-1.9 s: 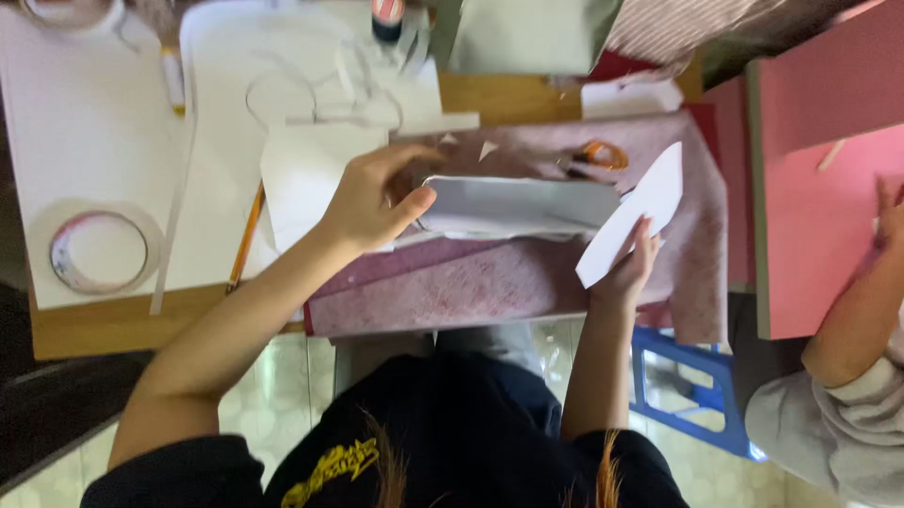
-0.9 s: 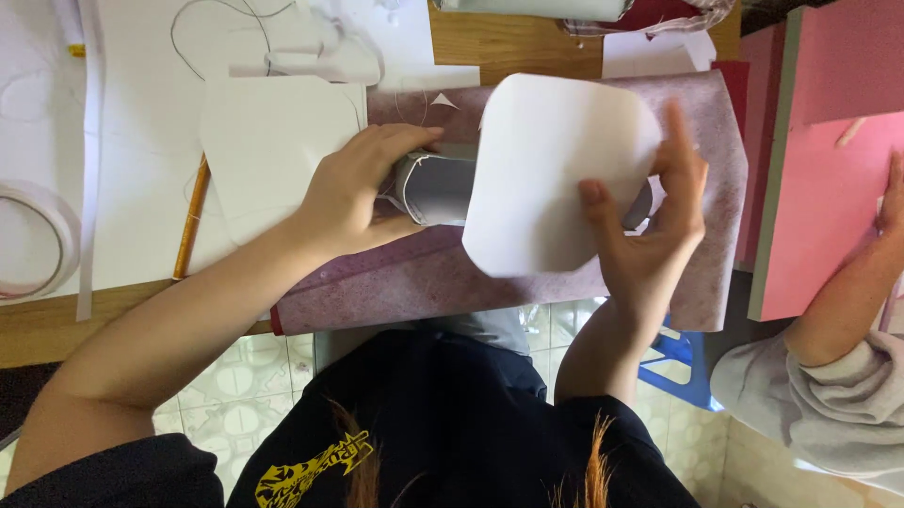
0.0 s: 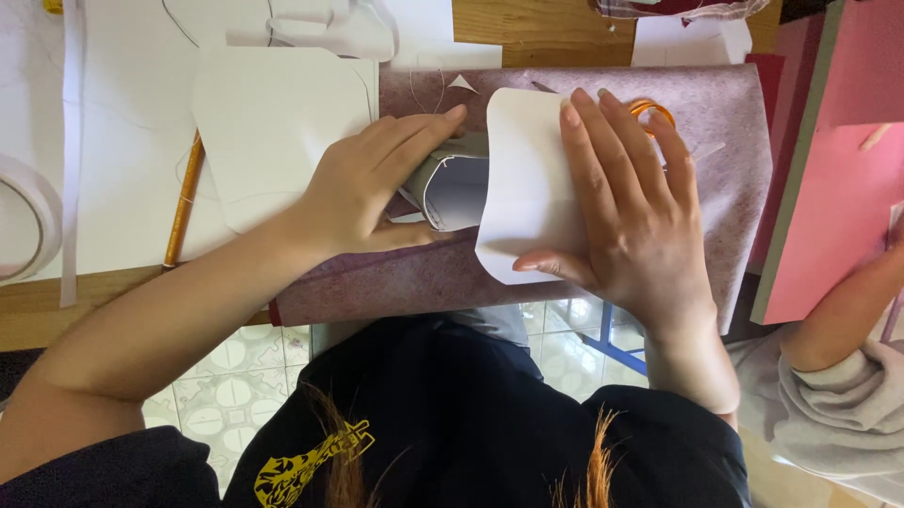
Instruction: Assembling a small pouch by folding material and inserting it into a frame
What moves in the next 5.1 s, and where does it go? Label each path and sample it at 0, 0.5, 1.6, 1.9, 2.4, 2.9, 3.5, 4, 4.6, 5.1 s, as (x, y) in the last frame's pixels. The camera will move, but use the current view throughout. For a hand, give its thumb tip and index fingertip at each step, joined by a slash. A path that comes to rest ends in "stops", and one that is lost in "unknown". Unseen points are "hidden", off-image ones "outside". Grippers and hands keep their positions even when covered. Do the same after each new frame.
white rounded paper template: (562, 189) (565, 187) (563, 191) (567, 214) (574, 212) (575, 217) (577, 222) (576, 211) stops
grey open pouch: (520, 188) (534, 196) (540, 200) (554, 211) (543, 214) (544, 209) (546, 208) (548, 205) (555, 207) (569, 208)
left hand: (450, 231)/(453, 119) (443, 223)/(460, 161) (494, 238)/(484, 141) (464, 277)/(472, 201) (463, 230)/(460, 221) (475, 234)/(470, 235) (473, 231)/(473, 233) (474, 232)/(472, 235) (459, 283)/(474, 221) (544, 266)/(562, 159)
right hand: (510, 271)/(568, 114) (505, 246)/(547, 128) (496, 232)/(530, 158) (477, 297)/(523, 134) (510, 254)/(530, 185) (492, 331)/(507, 193) (522, 320)/(508, 198) (502, 289)/(505, 195) (500, 276)/(505, 198) (499, 261)/(543, 175)

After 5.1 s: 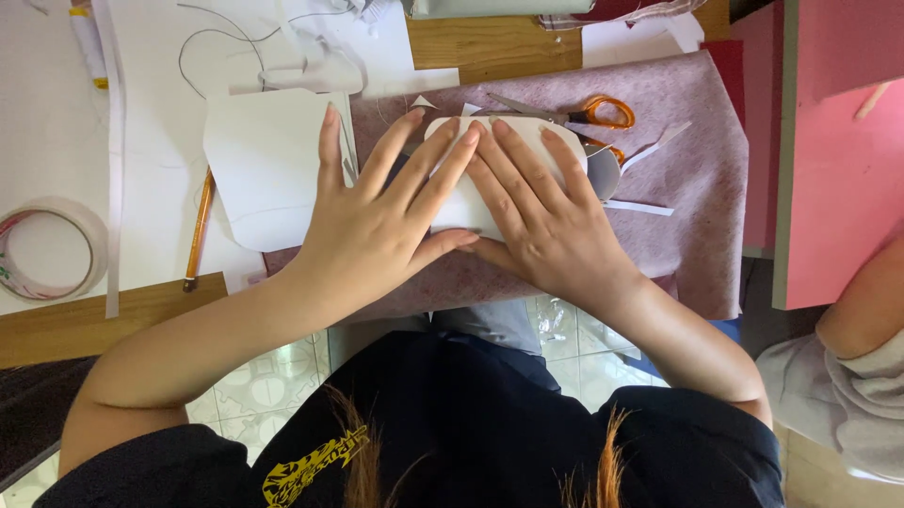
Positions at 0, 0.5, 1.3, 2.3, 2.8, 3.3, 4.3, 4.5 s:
left hand: (489, 235)/(473, 132) (480, 239)/(472, 132) (504, 239)/(487, 143) (506, 238)/(492, 156) (509, 236)/(495, 147) (511, 237)/(494, 147) (511, 233)/(497, 134) (507, 236)/(498, 139)
right hand: (450, 236)/(468, 151) (464, 249)/(481, 145) (472, 269)/(500, 159) (468, 264)/(497, 165) (475, 267)/(500, 158) (472, 251)/(502, 152) (475, 243)/(508, 139) (476, 241)/(509, 147)

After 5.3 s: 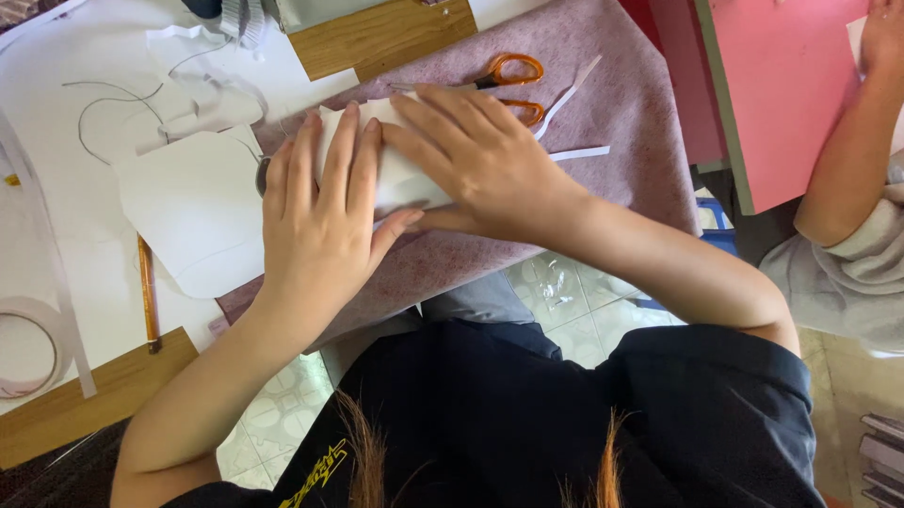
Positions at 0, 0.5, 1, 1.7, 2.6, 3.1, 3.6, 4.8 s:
white rounded paper template: (398, 155) (394, 158) (398, 157) (389, 159) (390, 177) (389, 170) (390, 165) (296, 233)
grey open pouch: (387, 159) (387, 163) (392, 166) (386, 169) (387, 178) (387, 176) (391, 179) (413, 182)
left hand: (427, 204)/(370, 126) (427, 206)/(379, 128) (407, 191)/(387, 140) (427, 183)/(365, 121) (425, 197)/(366, 157) (399, 174)/(378, 118) (403, 167)/(380, 105) (181, 252)/(133, 253)
right hand: (386, 232)/(389, 129) (397, 220)/(377, 102) (405, 201)/(372, 103) (381, 193)/(378, 97) (388, 200)/(435, 153) (421, 207)/(423, 137) (437, 209)/(433, 152) (476, 235)/(503, 148)

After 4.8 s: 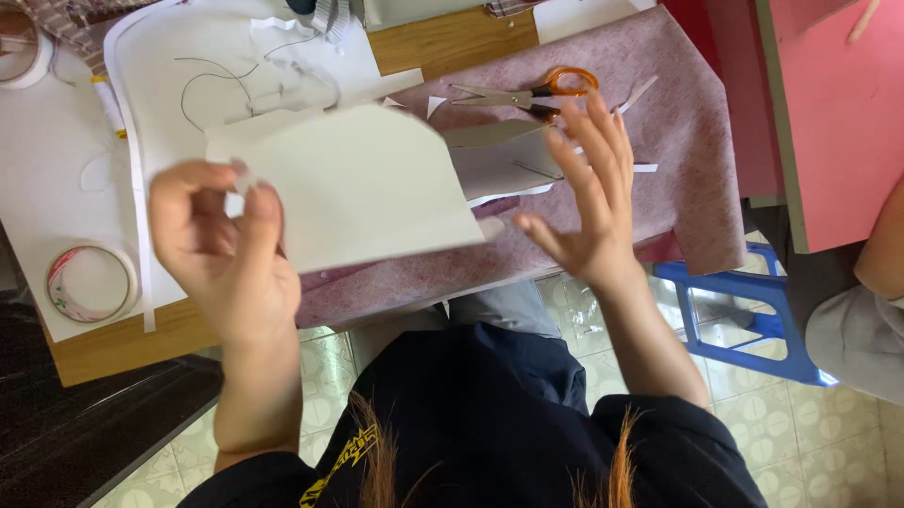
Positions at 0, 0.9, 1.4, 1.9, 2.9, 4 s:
white rounded paper template: (356, 190) (277, 246) (334, 236) (354, 207) (474, 235) (473, 260)
grey open pouch: (463, 162) (442, 146) (457, 167) stops
left hand: (262, 189)/(223, 185) (196, 251)/(184, 257) (258, 238)/(242, 241) (275, 212)/(255, 217) (413, 253)/(322, 176) (429, 277)/(383, 196)
right hand: (515, 219)/(551, 138) (475, 151)/(502, 125) (487, 180)/(498, 150) (518, 224)/(505, 163) (512, 241)/(549, 277) (511, 263)/(532, 291)

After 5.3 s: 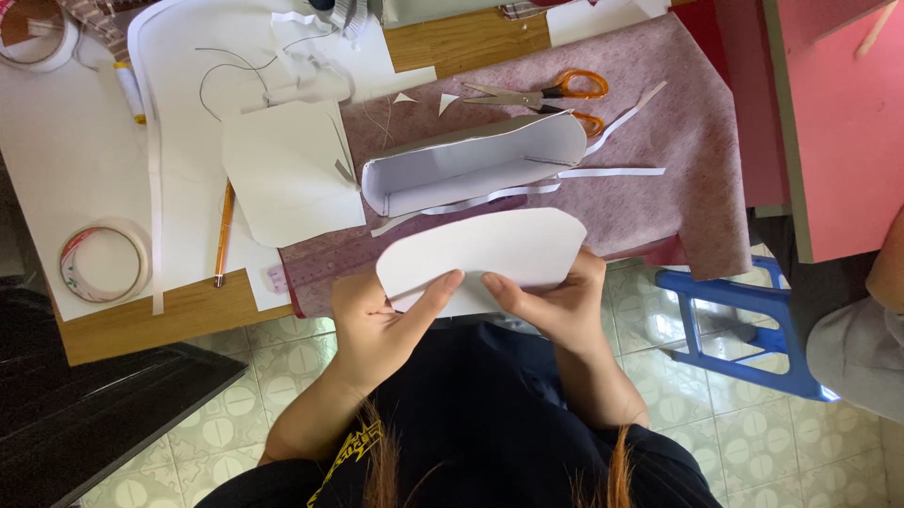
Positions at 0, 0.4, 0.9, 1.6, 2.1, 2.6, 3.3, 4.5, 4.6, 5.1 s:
white rounded paper template: (480, 258) (465, 248) (471, 186) (479, 135) (471, 137) stops
grey open pouch: (473, 164) (473, 164) (473, 164) (473, 164) (473, 164) (473, 164) (473, 164) (473, 164) (473, 164) (483, 123)
left hand: (458, 277)/(443, 265) (437, 262)/(434, 259) (409, 215)/(327, 147) (433, 161)/(430, 135) (432, 165)/(421, 125) (428, 164)/(415, 109) (445, 156)/(443, 104) (484, 163)/(478, 100) (484, 165)/(483, 104) (483, 166)/(483, 111)
right hand: (488, 277)/(513, 281) (505, 263)/(523, 286) (536, 205)/(563, 159) (522, 147)/(539, 100) (479, 176)/(523, 102) (462, 192)/(514, 98) (452, 212)/(491, 112) (521, 175)/(548, 114) (518, 174)/(547, 109) (510, 172)/(539, 93)

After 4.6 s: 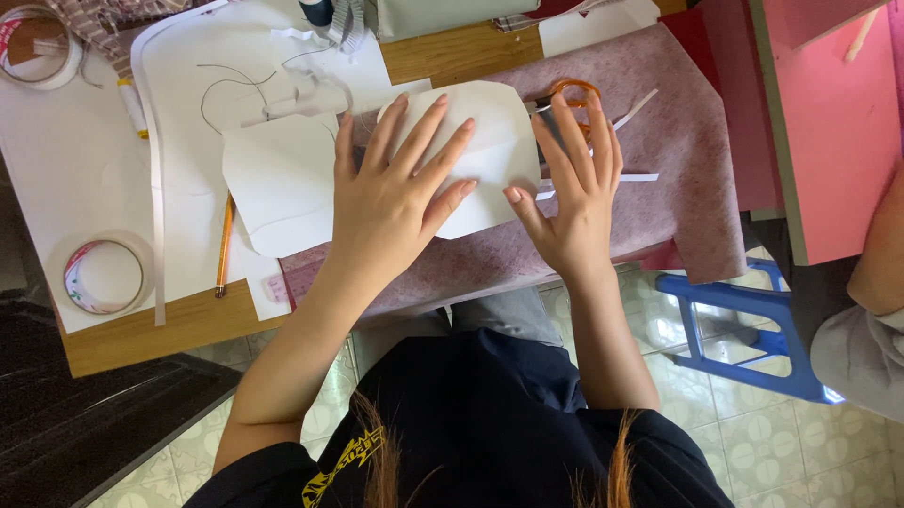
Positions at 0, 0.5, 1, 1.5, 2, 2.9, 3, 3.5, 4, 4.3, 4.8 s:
left hand: (475, 179)/(471, 121) (473, 179)/(472, 127) (473, 189)/(471, 131) (474, 187)/(472, 129) (467, 184)/(465, 136) (464, 185)/(463, 138) (463, 185)/(461, 135) (464, 184)/(468, 141) (445, 190)/(457, 163) (441, 189)/(457, 171) (463, 180)/(468, 138)
right hand: (507, 187)/(535, 123) (500, 186)/(526, 108) (497, 193)/(510, 124) (483, 198)/(507, 122) (476, 203)/(508, 119) (457, 208)/(469, 105) (457, 208)/(468, 104) (468, 220)/(464, 103) (452, 195)/(372, 128) (445, 175)/(373, 131) (499, 202)/(473, 74)

